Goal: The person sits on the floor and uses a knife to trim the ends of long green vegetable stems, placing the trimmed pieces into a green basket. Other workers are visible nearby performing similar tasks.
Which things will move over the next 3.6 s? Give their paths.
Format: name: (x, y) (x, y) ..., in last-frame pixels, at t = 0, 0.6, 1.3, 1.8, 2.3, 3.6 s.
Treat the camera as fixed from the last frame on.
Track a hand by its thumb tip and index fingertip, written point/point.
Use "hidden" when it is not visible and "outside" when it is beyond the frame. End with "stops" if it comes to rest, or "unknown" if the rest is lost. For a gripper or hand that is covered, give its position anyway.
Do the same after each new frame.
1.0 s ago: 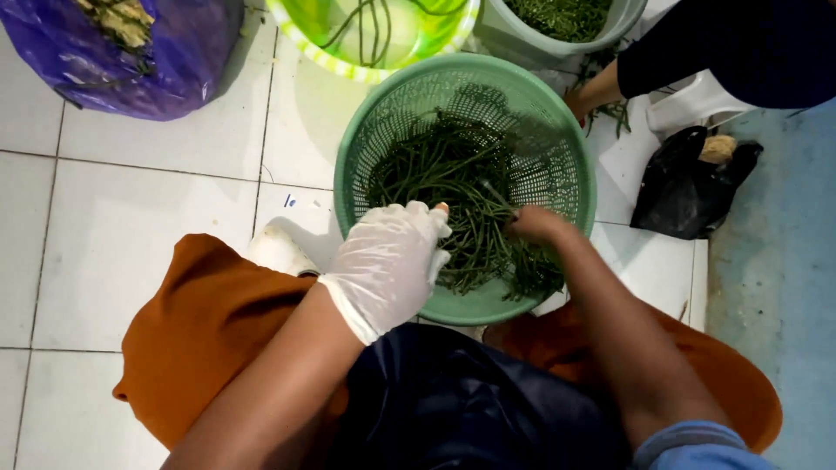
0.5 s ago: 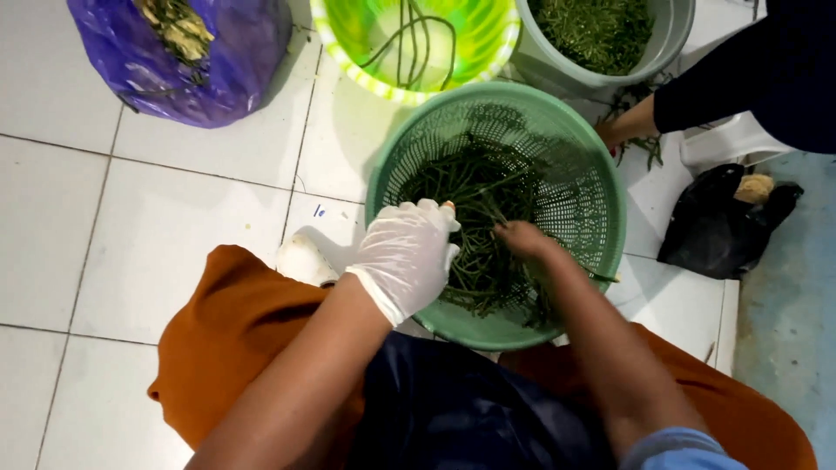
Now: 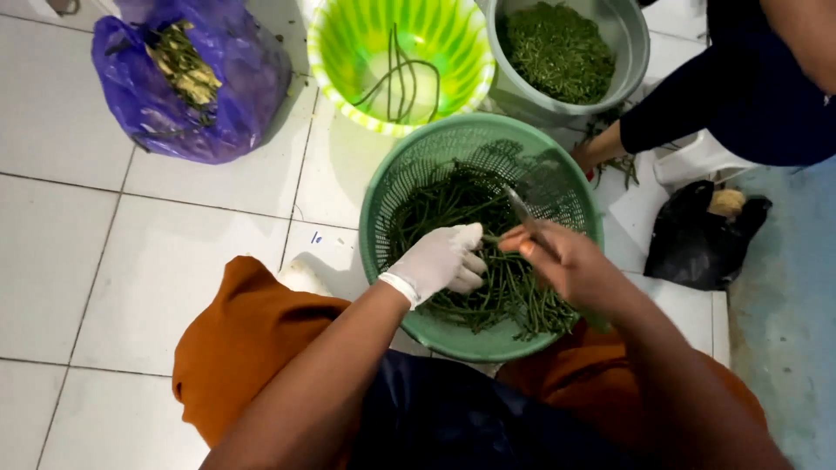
knife with green handle: (529, 223) (494, 333) (520, 269) (539, 222) (561, 218) (542, 224)
long green bean: (489, 239) (490, 216) (478, 208) (483, 217) stops
left hand: (474, 231)/(480, 244) (485, 203)/(501, 205) (524, 237)/(514, 226) (525, 260)/(514, 250) (529, 260)/(516, 252) (518, 252)/(515, 244)
right hand: (519, 246)/(502, 250) (499, 325)/(492, 323) (562, 258)/(537, 226) (560, 230)/(529, 243) (549, 221)/(525, 236) (574, 235)/(524, 230)

